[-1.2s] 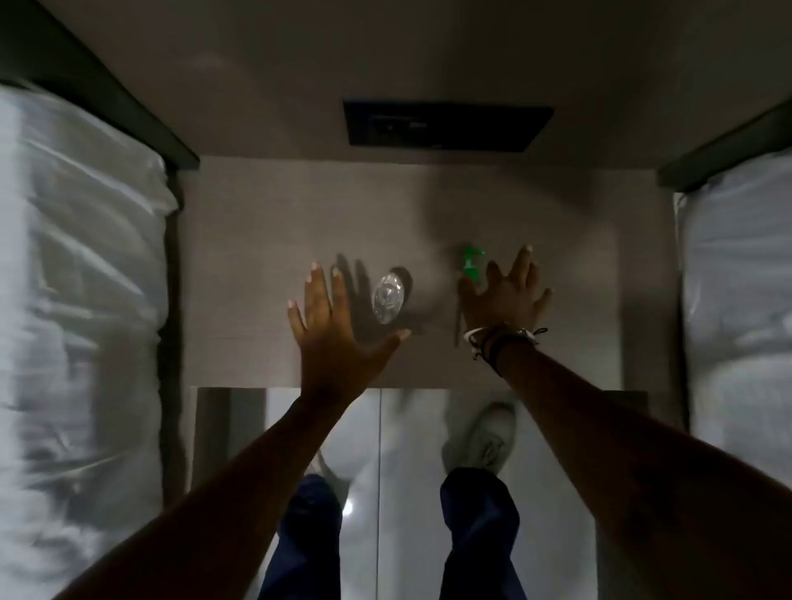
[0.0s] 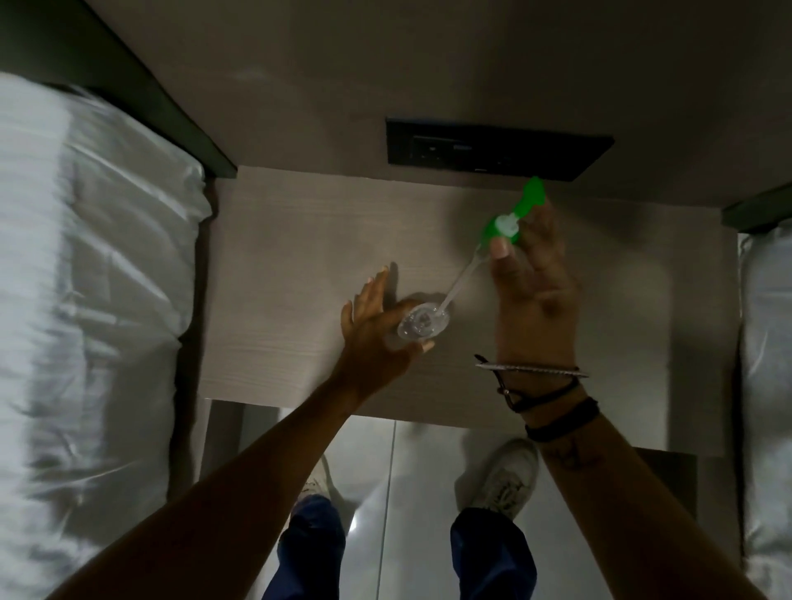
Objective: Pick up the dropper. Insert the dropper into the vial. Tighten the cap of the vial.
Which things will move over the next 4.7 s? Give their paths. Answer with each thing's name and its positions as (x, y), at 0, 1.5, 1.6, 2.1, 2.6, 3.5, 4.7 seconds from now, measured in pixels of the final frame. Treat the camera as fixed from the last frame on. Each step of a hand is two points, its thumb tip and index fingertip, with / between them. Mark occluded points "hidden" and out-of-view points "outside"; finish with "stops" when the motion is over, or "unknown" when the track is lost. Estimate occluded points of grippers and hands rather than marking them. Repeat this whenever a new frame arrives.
green pump dropper cap with tube: (505, 228) (431, 328) (431, 331) (430, 330) (425, 327) (433, 332) (433, 328)
right hand: (494, 241)/(510, 203) (407, 338)/(438, 285) (402, 340)/(431, 302) (391, 348)/(426, 295) (399, 340)/(422, 289) (407, 346)/(435, 300) (416, 345)/(428, 304)

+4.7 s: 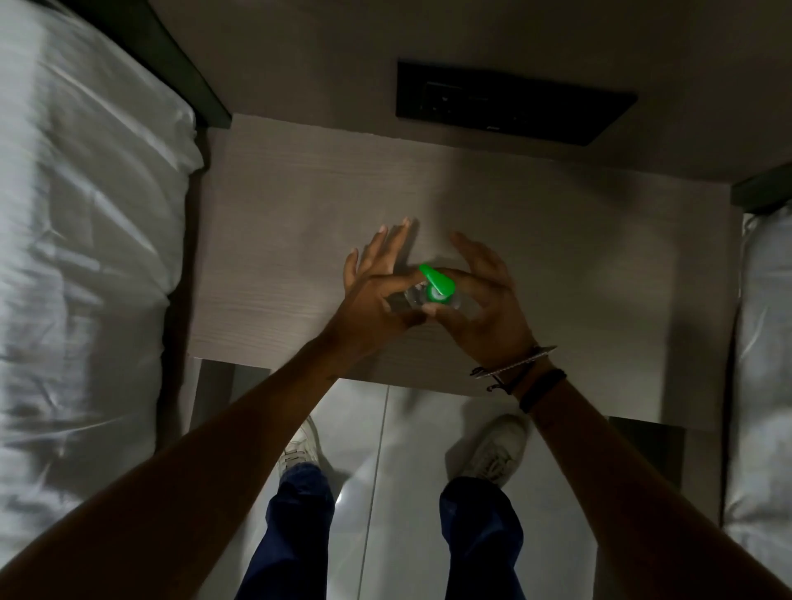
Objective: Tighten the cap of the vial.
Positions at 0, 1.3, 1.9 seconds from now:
left hand: (436, 307)/(426, 255) (444, 309)/(444, 272) (448, 316)/(436, 273)
right hand: (419, 304)/(433, 263) (431, 307)/(440, 276) (448, 303)/(459, 277)

